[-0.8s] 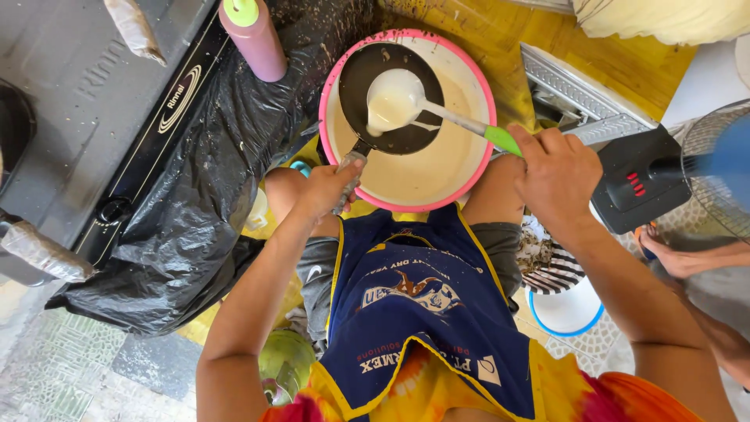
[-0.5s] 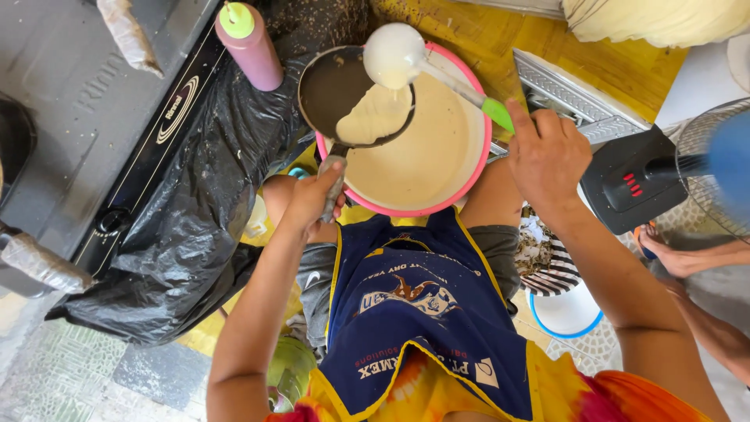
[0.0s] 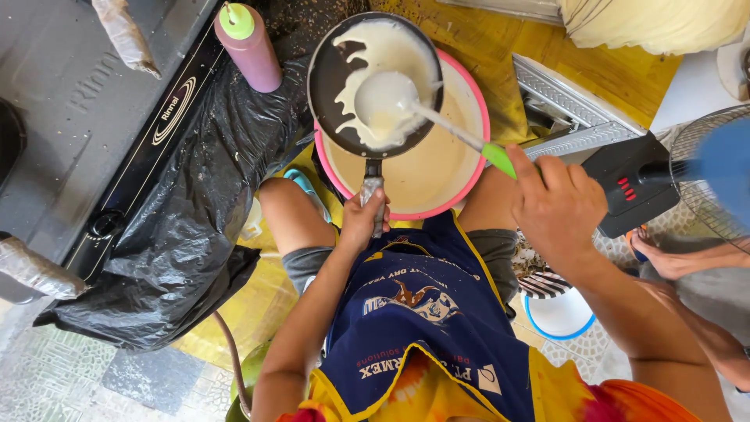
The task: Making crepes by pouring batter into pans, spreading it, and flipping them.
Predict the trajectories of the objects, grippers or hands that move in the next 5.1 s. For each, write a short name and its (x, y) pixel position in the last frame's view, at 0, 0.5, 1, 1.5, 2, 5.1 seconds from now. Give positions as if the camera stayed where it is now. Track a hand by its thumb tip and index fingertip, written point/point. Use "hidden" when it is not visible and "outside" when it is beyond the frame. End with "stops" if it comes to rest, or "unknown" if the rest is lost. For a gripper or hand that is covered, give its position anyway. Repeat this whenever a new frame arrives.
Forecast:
small frying pan with grey wrapped handle: (375, 86) (418, 142) (434, 131) (385, 112) (407, 135) outside
ladle with green handle: (439, 121) (460, 125) (490, 117) (498, 147) (454, 182) (471, 202)
dark frying pan with wrapped handle: (123, 33) (123, 33) (123, 33) (123, 33) (123, 33) outside
left hand: (380, 189)/(387, 202) (398, 194)/(387, 211) (404, 213)/(396, 223) (351, 198)/(328, 199) (350, 199)/(327, 197) (340, 175)/(323, 163)
right hand: (535, 171)/(511, 148) (520, 176)/(518, 149) (551, 182)/(551, 156) (543, 188)/(542, 172) (488, 207)/(486, 200) outside

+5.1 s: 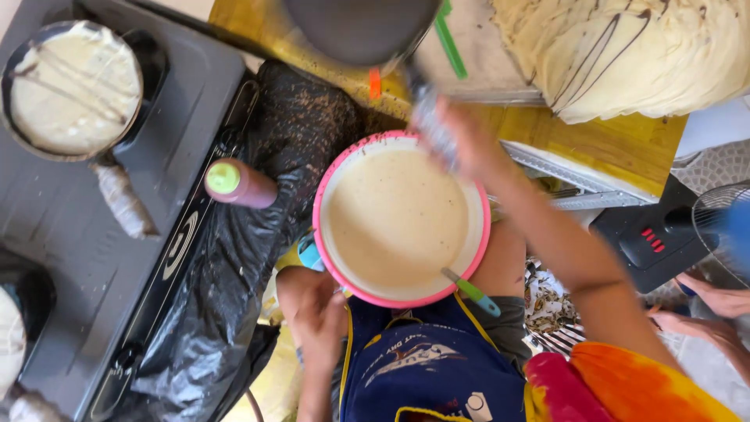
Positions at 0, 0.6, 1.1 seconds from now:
dark frying pan with wrapped handle: (359, 21) (97, 376) (291, 261)
squeeze bottle with green cap: (240, 184) (243, 189) (378, 185)
left hand: (333, 299)/(317, 282) outside (316, 372)/(316, 393)
right hand: (435, 110)/(423, 131) (233, 246)/(258, 171) (352, 203)/(364, 164)

